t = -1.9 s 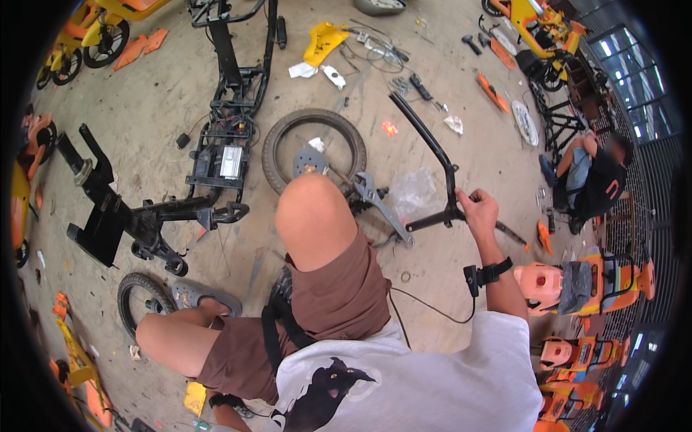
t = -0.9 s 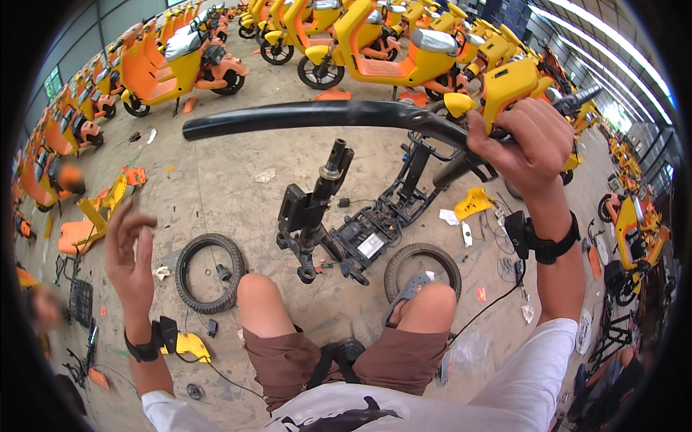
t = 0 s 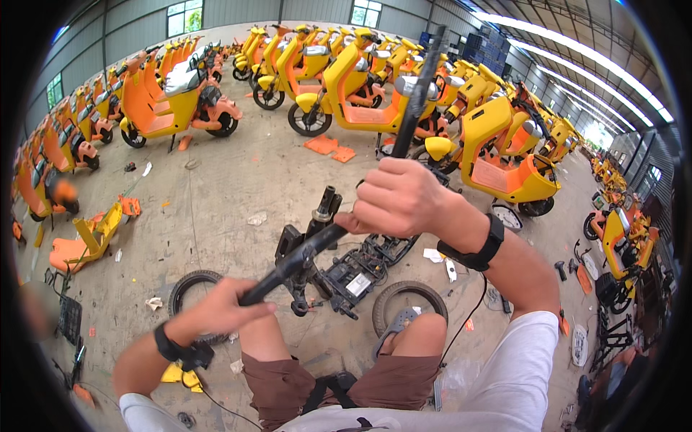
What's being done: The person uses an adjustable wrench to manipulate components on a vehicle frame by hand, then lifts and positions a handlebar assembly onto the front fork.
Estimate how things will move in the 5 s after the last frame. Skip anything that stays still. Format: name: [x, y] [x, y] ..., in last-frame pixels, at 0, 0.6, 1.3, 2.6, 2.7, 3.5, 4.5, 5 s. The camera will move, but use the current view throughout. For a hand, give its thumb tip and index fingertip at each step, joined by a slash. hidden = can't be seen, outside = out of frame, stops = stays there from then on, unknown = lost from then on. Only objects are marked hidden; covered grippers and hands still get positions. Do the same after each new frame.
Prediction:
black handlebar with stem: [373, 200] [372, 193] [364, 141] [371, 112] [372, 113] [379, 117] [358, 131] [358, 133]
left hand: [275, 308]/[257, 311] [277, 317]/[264, 321] [203, 252]/[200, 240] [306, 291]/[310, 293] [306, 291]/[311, 293] [309, 289]/[313, 291] [328, 297]/[332, 299] [335, 303]/[339, 305]
right hand: [350, 212]/[381, 210] [422, 100]/[394, 65] [445, 107]/[455, 110] [446, 110]/[455, 115] [447, 110]/[455, 116] [447, 118]/[455, 121] [430, 127]/[441, 124] [428, 135]/[439, 132]

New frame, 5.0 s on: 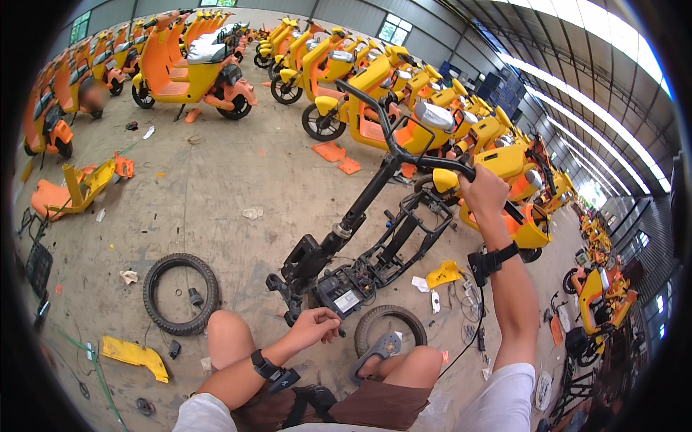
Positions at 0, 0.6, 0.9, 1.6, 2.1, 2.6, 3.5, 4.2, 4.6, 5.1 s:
black handlebar with stem: [397, 156] [400, 157] [397, 155] [409, 152] [405, 153] [401, 152] [391, 148] [382, 154] [395, 156] [392, 153]
left hand: [336, 323]/[339, 325] [344, 328]/[346, 330] [339, 328]/[341, 330] [343, 334]/[344, 335] [342, 338]/[343, 339] [343, 340]/[343, 341] [337, 343]/[336, 344] [339, 347]/[339, 347] [341, 351]/[340, 350] [336, 342]/[337, 344]
right hand: [465, 177]/[475, 176] [463, 174]/[472, 175] [456, 173]/[466, 174] [467, 177]/[483, 167] [471, 176]/[483, 163] [463, 170]/[479, 159] [463, 171]/[474, 166] [456, 169]/[467, 177] [473, 201]/[470, 191] [401, 273]/[391, 271]

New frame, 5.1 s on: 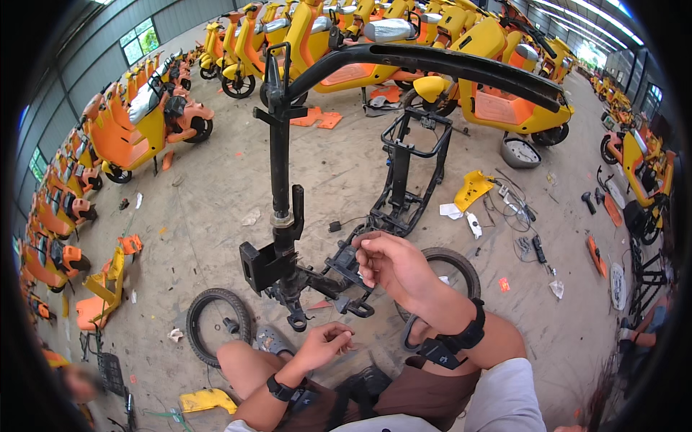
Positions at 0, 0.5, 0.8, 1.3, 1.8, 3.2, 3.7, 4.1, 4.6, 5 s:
left hand: [349, 334]/[353, 334] [353, 339]/[358, 341] [352, 346]/[352, 345] [347, 348]/[345, 350] [340, 350]/[340, 352] [353, 376]/[346, 366] [348, 376]/[343, 365] [351, 375]/[344, 365] stops
right hand: [368, 243]/[354, 245] [364, 237]/[352, 244] [362, 239]/[352, 231] [372, 239]/[367, 225] [371, 241]/[361, 235] [379, 242]/[370, 238] [375, 241]/[366, 237] [377, 246]/[366, 241] [375, 247]/[365, 243] [509, 205]/[495, 198]

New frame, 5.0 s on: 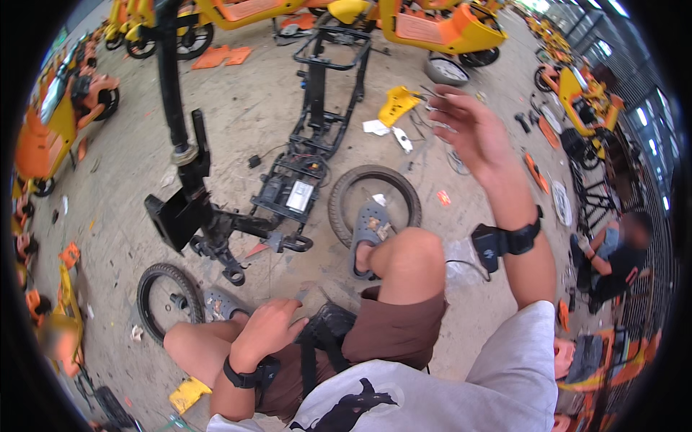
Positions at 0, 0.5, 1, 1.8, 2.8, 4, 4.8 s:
left hand: [307, 321]/[300, 306] [306, 315]/[301, 303] [296, 305]/[294, 301] [291, 300]/[289, 296] [284, 298]/[286, 290] [284, 303]/[282, 297] [292, 303]/[289, 298]
right hand: [456, 102]/[438, 95] [453, 300]/[448, 299] [407, 336]/[405, 335] [400, 316]/[406, 308] [399, 327]/[408, 323] [395, 316]/[397, 316] [421, 285]/[432, 275]

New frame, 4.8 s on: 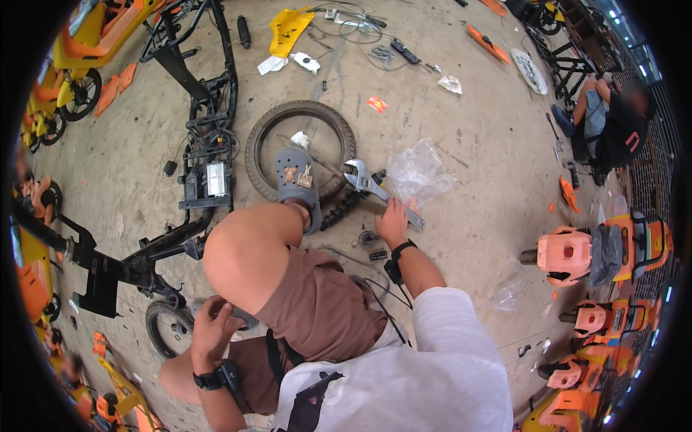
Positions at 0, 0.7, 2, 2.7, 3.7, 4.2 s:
dark stem bolt with wedge: hidden hidden hidden [342, 123] [309, 111] [136, 311]
left hand: [230, 306]/[230, 300] [226, 302]/[224, 295] [233, 304]/[228, 293] [242, 309]/[239, 305] [243, 306]/[245, 302] [127, 325]/[132, 296]
right hand: [383, 211]/[391, 197] [345, 230]/[341, 206] [347, 211]/[358, 206] [341, 115]/[342, 121] [311, 114]/[310, 127] [145, 314]/[159, 323]

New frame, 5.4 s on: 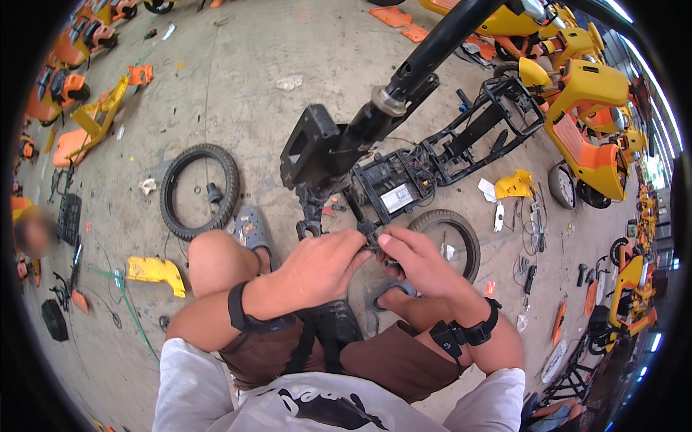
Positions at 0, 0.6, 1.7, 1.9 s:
dark stem bolt with wedge: [374, 247] [367, 242] [367, 232] [367, 239]
left hand: [367, 258]/[357, 250] [353, 235]/[339, 253] [353, 218]/[347, 251] [356, 220]/[350, 252]
right hand: [379, 240]/[376, 258] [367, 252]/[366, 232] [374, 246]/[364, 223] [372, 244]/[359, 224]

